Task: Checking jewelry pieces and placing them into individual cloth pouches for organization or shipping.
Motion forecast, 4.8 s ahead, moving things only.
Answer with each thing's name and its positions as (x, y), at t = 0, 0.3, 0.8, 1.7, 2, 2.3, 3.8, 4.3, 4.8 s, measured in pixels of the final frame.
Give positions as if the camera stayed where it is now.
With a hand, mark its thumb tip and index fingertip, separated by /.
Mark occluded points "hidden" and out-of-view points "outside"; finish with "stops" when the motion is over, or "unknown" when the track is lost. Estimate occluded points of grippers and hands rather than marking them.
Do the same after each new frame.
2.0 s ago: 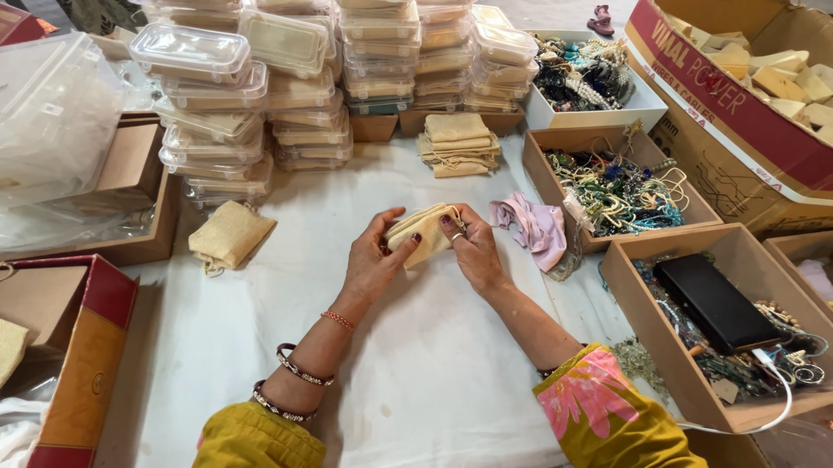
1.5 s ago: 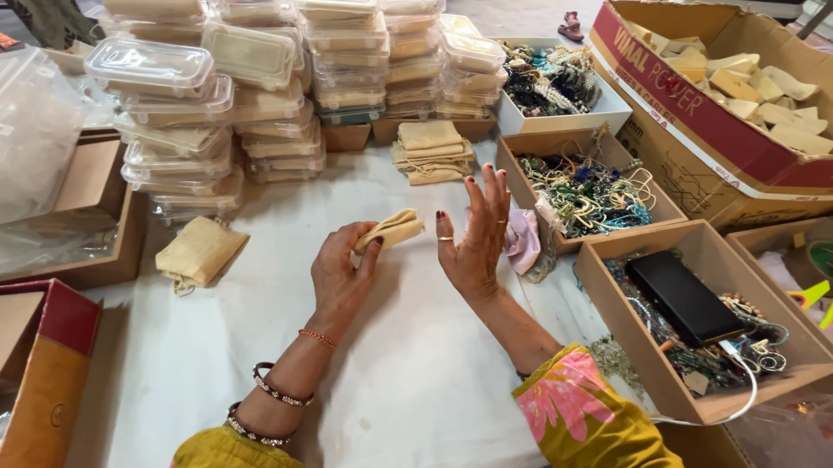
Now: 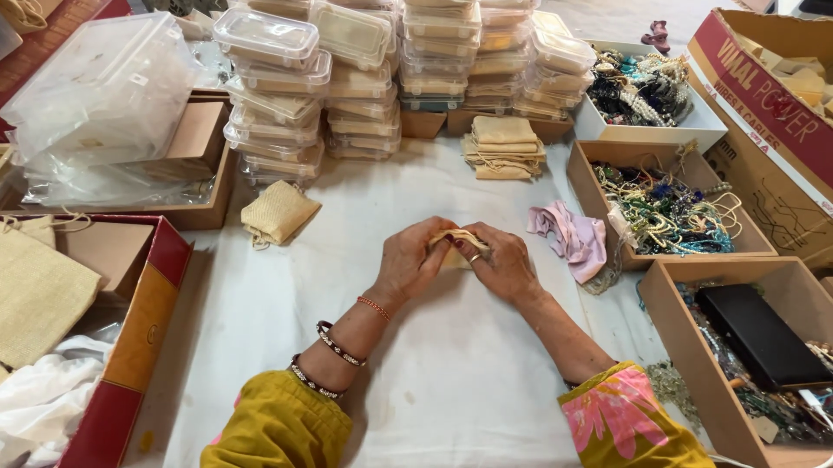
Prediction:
beige cloth pouches: (457, 243) (464, 221) (468, 225) (463, 233) (445, 253) (451, 250) (524, 122) (528, 115) (502, 118)
beige cloth pouches: (280, 213) (280, 213) (255, 217) (419, 242) (420, 248) (425, 239) (529, 135) (537, 123) (513, 131)
left hand: (447, 239)/(451, 227) (423, 224)/(429, 207) (323, 210)/(295, 183) (425, 223)/(426, 227) (421, 221)/(436, 234) (446, 264)/(438, 233) (520, 117)/(485, 109) (512, 100)/(481, 88) (419, 228)/(408, 197)
right hand: (457, 243)/(460, 231) (477, 224)/(483, 219) (481, 224)/(488, 218) (483, 228)/(480, 225) (457, 243)/(458, 235) (461, 242)/(465, 230) (465, 242)/(459, 235) (474, 238)/(469, 226) (451, 238)/(450, 235)

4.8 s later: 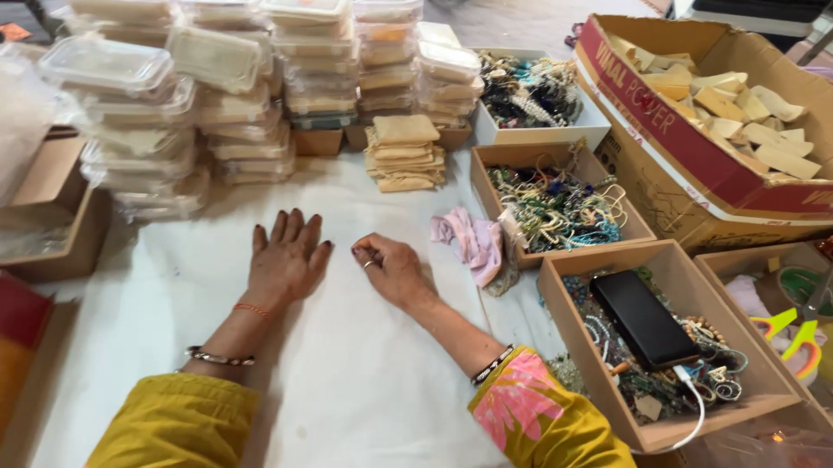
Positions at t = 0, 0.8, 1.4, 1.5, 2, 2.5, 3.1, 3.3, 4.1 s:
pink cloth: (470, 243) (369, 259) (356, 277) (367, 284) (361, 303) (357, 297) (357, 297) (357, 297) (331, 295)
cream bead necklace: (502, 278) (502, 278) (441, 234) (436, 232) (388, 253) (351, 270) (368, 279) (370, 281) (266, 254)
grey bead necklace: hidden (407, 279) (407, 279) (407, 279) (407, 279) (407, 279) (403, 257) (338, 253) (190, 277)
left hand: (326, 247)/(313, 216) (351, 294)/(347, 245) (359, 297)/(342, 236) (370, 318)/(373, 263) (349, 273)/(347, 243) (326, 254)/(329, 252) (330, 254)/(331, 262) (336, 258)/(341, 259) (226, 220)/(237, 210)
right hand: (355, 254)/(356, 251) (329, 287)/(322, 278) (465, 247)/(465, 230) (457, 246)/(459, 230) (384, 257)/(364, 250) (394, 257)/(383, 243) (467, 252)/(456, 243) (417, 227)/(415, 223) (324, 315)/(316, 277)

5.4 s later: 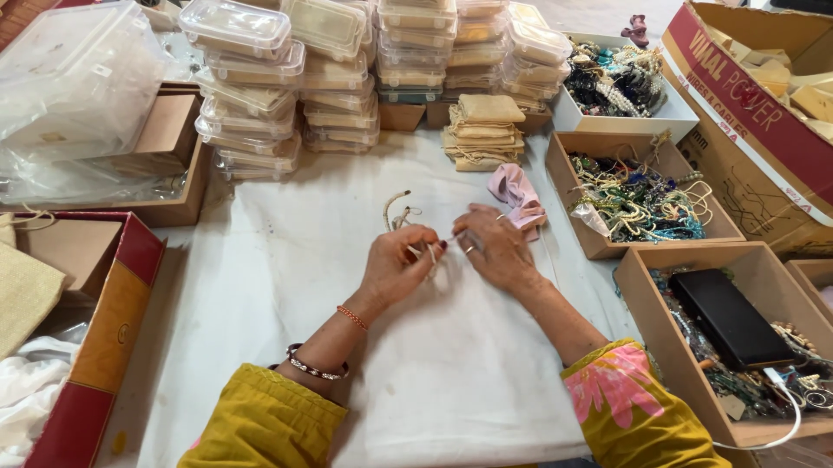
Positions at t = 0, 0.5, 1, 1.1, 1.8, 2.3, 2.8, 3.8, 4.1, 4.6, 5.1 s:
cream bead necklace: (401, 218) (394, 229) (389, 222) (396, 220) (496, 217) (505, 226) (459, 283) (476, 261) (469, 227) (461, 227) (452, 235)
grey bead necklace: (436, 244) (446, 220) (429, 239) (432, 239) (465, 250) (363, 221) (283, 224) stops
left hand: (440, 251)/(441, 250) (376, 200)/(375, 196) (402, 230)/(403, 205) (405, 230)/(404, 211) (427, 254)/(431, 231) (324, 215)/(310, 204) (452, 281)/(445, 238) (473, 299)/(481, 254) (436, 239)/(442, 243) (398, 232)/(400, 225) (429, 247)/(438, 228)
right hand: (463, 240)/(458, 231) (499, 207)/(505, 202) (469, 257)/(458, 240) (457, 254)/(453, 229) (517, 196)/(508, 200) (507, 204)/(504, 183) (450, 266)/(451, 257) (477, 225)/(478, 220) (506, 199)/(502, 197) (516, 195)/(509, 200) (454, 246)/(455, 219)

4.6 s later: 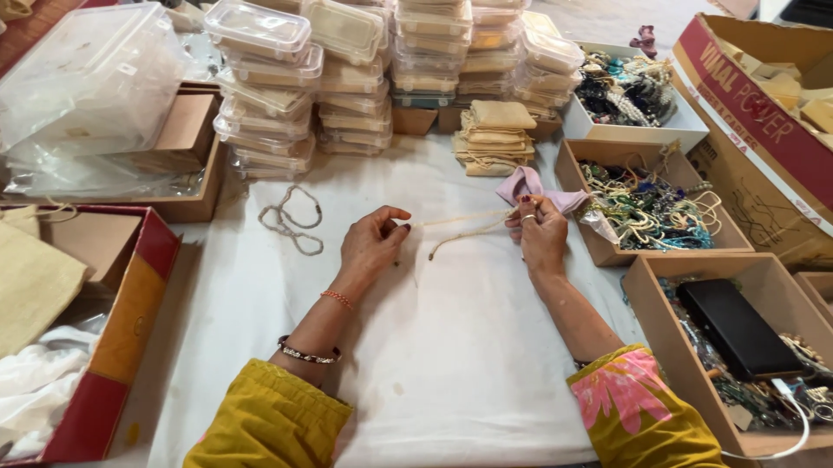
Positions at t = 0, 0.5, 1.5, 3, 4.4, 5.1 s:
cream bead necklace: (469, 227) (459, 234) (429, 243) (463, 265) (463, 230) (447, 229)
left hand: (406, 230)/(408, 223) (436, 245)/(445, 227) (392, 209)/(395, 198) (448, 262)/(441, 206) (422, 235)/(426, 228) (428, 241)/(434, 228)
right hand: (524, 197)/(517, 203) (460, 246)/(462, 218) (465, 237)/(471, 232) (457, 231)/(460, 228) (499, 201)/(507, 196) (462, 223)/(464, 218)

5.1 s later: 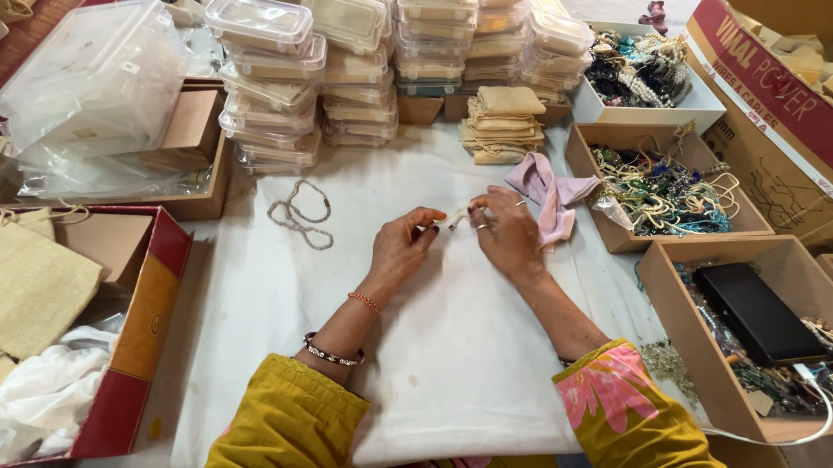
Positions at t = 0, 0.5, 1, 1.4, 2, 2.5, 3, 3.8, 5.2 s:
cream bead necklace: (456, 220) (449, 247) (446, 251) (447, 254) (445, 253) (447, 254) (449, 247) (448, 235) (447, 227)
left hand: (437, 232)/(443, 218) (437, 228)/(443, 217) (443, 224)/(445, 230) (435, 213)/(438, 221) (439, 226)/(433, 212) (444, 228)/(443, 222) (439, 222)/(436, 221) (377, 184)/(381, 182) (441, 228)/(440, 223)
right hand: (471, 213)/(473, 207) (467, 230)/(457, 214) (459, 235)/(456, 227) (466, 217)/(456, 208) (450, 237)/(444, 222) (454, 222)/(456, 215) (462, 217)/(455, 210) (528, 183)/(520, 177) (455, 227)/(454, 216)

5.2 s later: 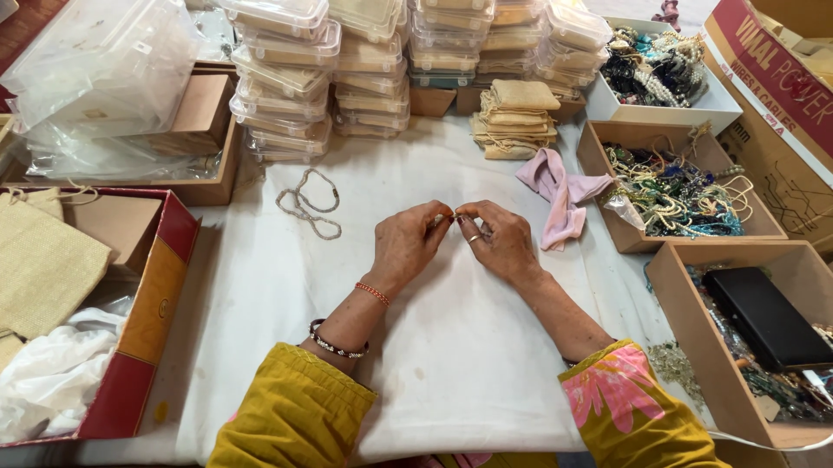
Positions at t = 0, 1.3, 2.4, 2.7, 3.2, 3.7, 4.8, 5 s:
cream bead necklace: (454, 221) (454, 220) (452, 219) (452, 221) (452, 220) (452, 221) (475, 205) (473, 204)
left hand: (448, 222)/(446, 217) (446, 219)/(445, 217) (447, 220)/(445, 218) (445, 223)/(443, 219) (443, 222)/(443, 217) (445, 221)/(445, 218) (412, 205)/(410, 197) (410, 208)/(406, 197)
right hand: (462, 221)/(461, 210) (460, 223)/(462, 214) (459, 225)/(457, 218) (460, 225)/(460, 218) (459, 228)/(459, 218) (460, 229)/(457, 217) (555, 173)/(549, 171) (554, 173)/(550, 172)

